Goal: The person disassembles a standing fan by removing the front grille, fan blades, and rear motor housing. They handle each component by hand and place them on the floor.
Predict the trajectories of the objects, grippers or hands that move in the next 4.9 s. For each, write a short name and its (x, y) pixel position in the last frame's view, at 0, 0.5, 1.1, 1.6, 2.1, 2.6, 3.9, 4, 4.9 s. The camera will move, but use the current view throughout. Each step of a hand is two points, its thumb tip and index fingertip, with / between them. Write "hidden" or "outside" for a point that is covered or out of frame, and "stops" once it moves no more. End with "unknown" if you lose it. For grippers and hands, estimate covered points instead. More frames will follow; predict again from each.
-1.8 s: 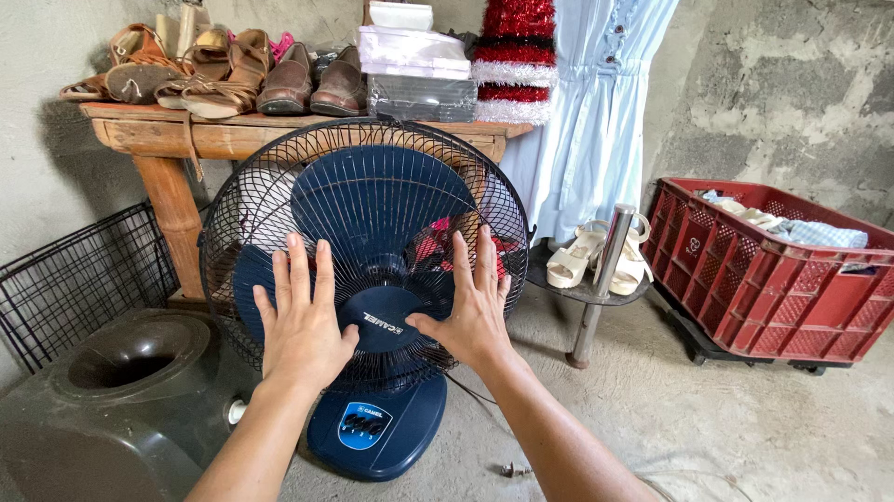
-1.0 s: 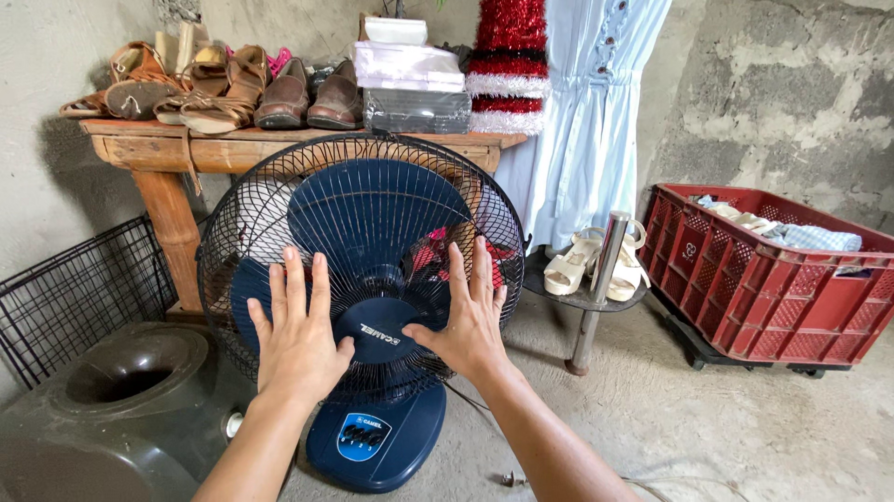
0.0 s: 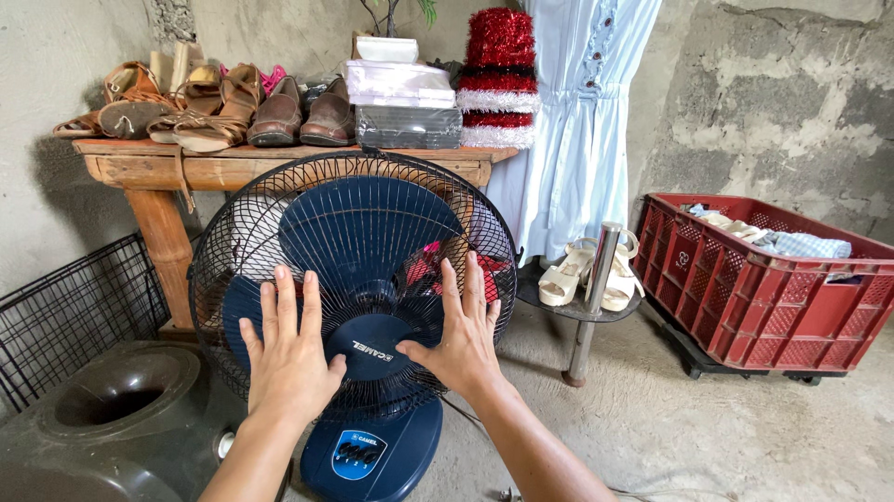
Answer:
black wire front grille with blue badge: (362, 314) (362, 314) (352, 320) (351, 320) (351, 321) (348, 315) (381, 322) (382, 323) (373, 325)
left hand: (341, 359)/(308, 269) (357, 341)/(301, 264) (299, 255)/(221, 218) (326, 262)/(225, 210) (329, 266)/(227, 208) (286, 202)/(238, 170) (196, 279)/(209, 289) (193, 291)/(205, 310) (177, 273)/(175, 284)
right hand: (401, 351)/(452, 259) (400, 341)/(452, 252) (517, 254)/(515, 260) (525, 256)/(503, 284) (531, 270)/(513, 286) (444, 200)/(449, 176) (378, 144)/(399, 164) (383, 143)/(403, 168) (410, 144)/(415, 143)

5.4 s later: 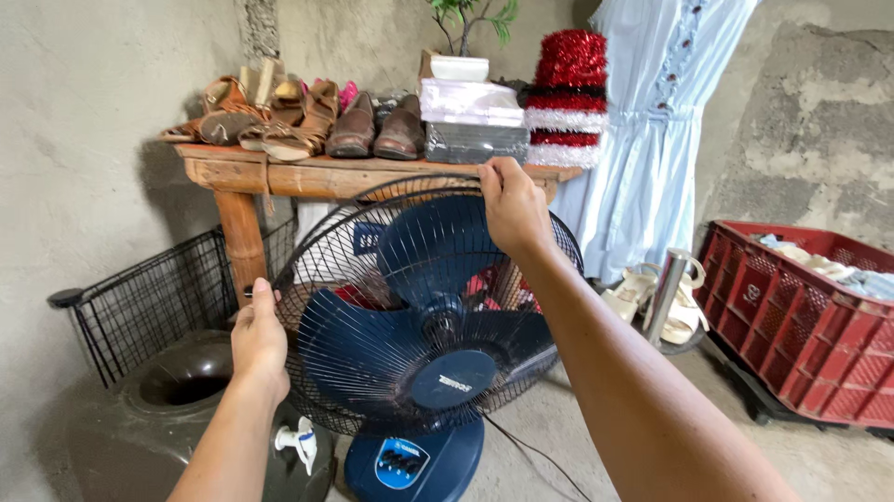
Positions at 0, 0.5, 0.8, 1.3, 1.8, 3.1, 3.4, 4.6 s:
black wire front grille with blue badge: (439, 339) (433, 336) (445, 328) (434, 321) (423, 326) (419, 309) (416, 312) outside
left hand: (260, 281)/(279, 298) (253, 311)/(269, 324) (267, 317)/(289, 340) (255, 304)/(270, 329) (245, 295)/(270, 297) (247, 274)/(260, 298) (249, 275)/(263, 295) (238, 471)/(282, 488)
right hand: (484, 165)/(487, 168) (565, 220)/(565, 220) (594, 276)/(595, 288) (552, 314)/(556, 317) (540, 377)/(523, 388) (495, 397)/(487, 392) (487, 410)/(481, 405) (642, 413)/(615, 428)

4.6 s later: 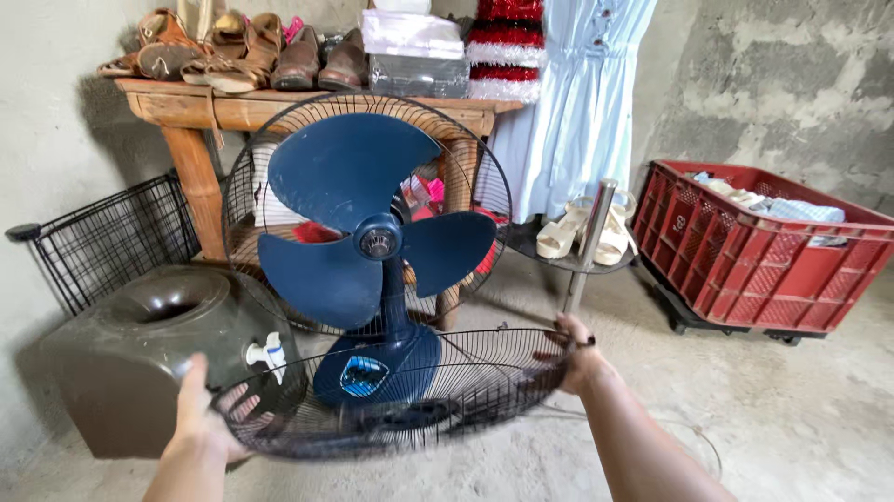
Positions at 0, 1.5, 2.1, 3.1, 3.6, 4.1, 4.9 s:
black wire front grille with blue badge: (398, 400) (503, 414) (566, 395) (503, 328) stops
left hand: (216, 361)/(256, 378) (367, 357)/(355, 373) (384, 311)/(341, 302) (305, 239)/(214, 192) (311, 215)/(275, 174) (309, 209)/(308, 213) (318, 224)/(312, 235)
right hand: (560, 315)/(541, 331) (457, 443)/(459, 397) (501, 406)/(501, 401) (434, 263)/(490, 243) (382, 256)/(434, 226) (363, 253)/(414, 231) (385, 234)/(400, 244)

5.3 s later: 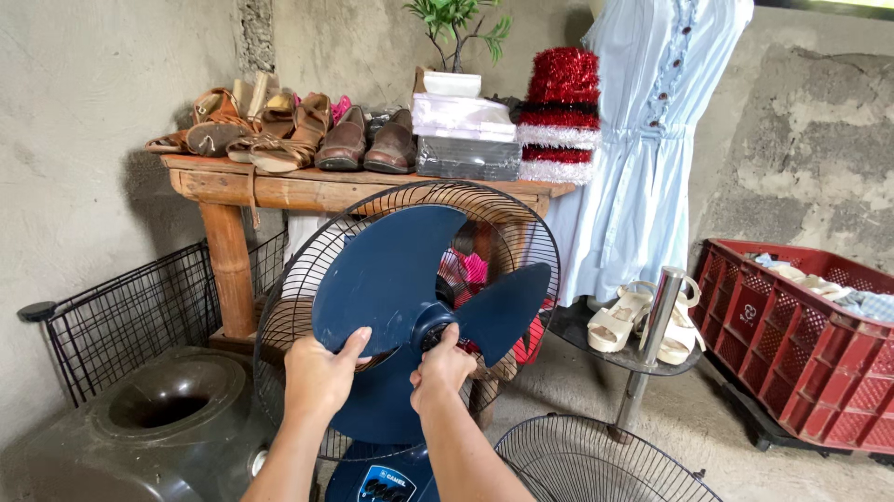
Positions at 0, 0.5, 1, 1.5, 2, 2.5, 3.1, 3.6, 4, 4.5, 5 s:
round black blade cap nut: (439, 337) (443, 335) (443, 335) (446, 338) (452, 333) (454, 335) (459, 335) (455, 345) stops
left hand: (367, 334)/(360, 345) (370, 342)/(363, 353) (368, 345)/(361, 352) (373, 341)/(366, 351) (383, 346)/(376, 362) (387, 355)/(380, 369) (395, 350)/(385, 370) (381, 358)/(373, 375) (382, 360)/(371, 384) stops
right hand: (454, 327)/(445, 350) (452, 321)/(458, 337) (447, 326)/(456, 337) (456, 322)/(463, 343) (472, 327)/(450, 365) (462, 328)/(459, 351) (471, 326)/(469, 342) (481, 330)/(452, 370) (444, 351)/(466, 342) (464, 338)/(464, 349) (463, 343)/(455, 362)

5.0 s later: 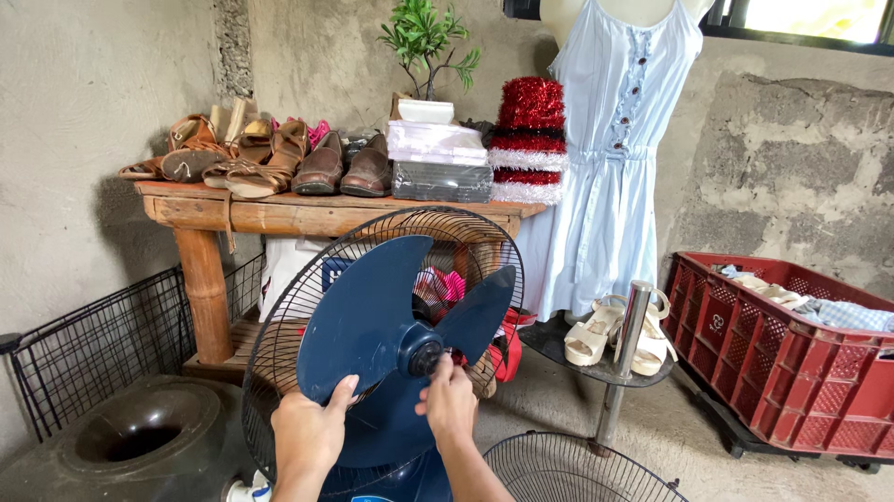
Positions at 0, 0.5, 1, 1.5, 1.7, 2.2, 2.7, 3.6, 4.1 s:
right hand: (439, 360)/(432, 379) (429, 355)/(443, 367) (440, 359)/(430, 384) (428, 355)/(439, 367) (437, 357)/(436, 380) (439, 355)/(436, 377) (412, 372)/(444, 359) (423, 357)/(442, 358) (413, 362)/(447, 343)

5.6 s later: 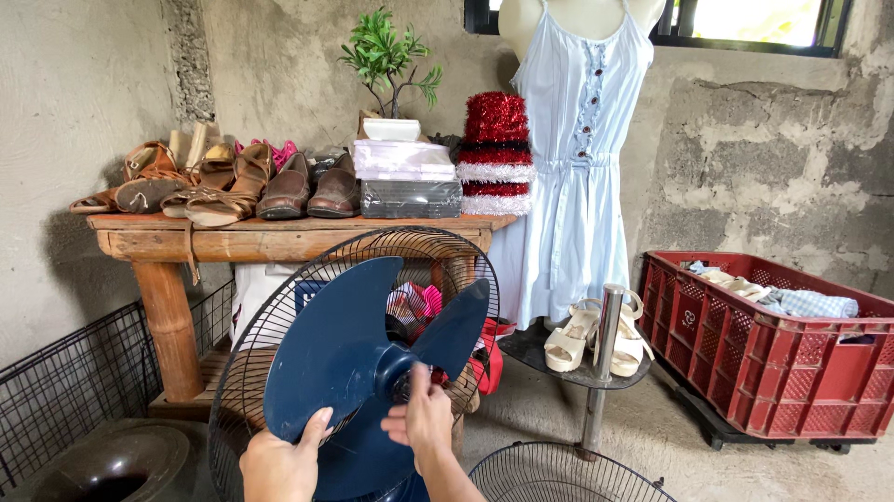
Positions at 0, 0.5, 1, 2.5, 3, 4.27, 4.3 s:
round black blade cap nut: (407, 385) (409, 387) (412, 389) outside outside hidden hidden
left hand: (326, 416)/(319, 430) (329, 414)/(321, 434) (328, 415)/(321, 433) (346, 419)/(319, 415) (345, 410)/(334, 408) (317, 372)/(312, 374) (318, 371)/(314, 373)
right hand: (412, 373)/(417, 385) (427, 366)/(405, 395) (422, 376)/(424, 394) outside outside (419, 372)/(425, 367) (417, 373)/(425, 367)

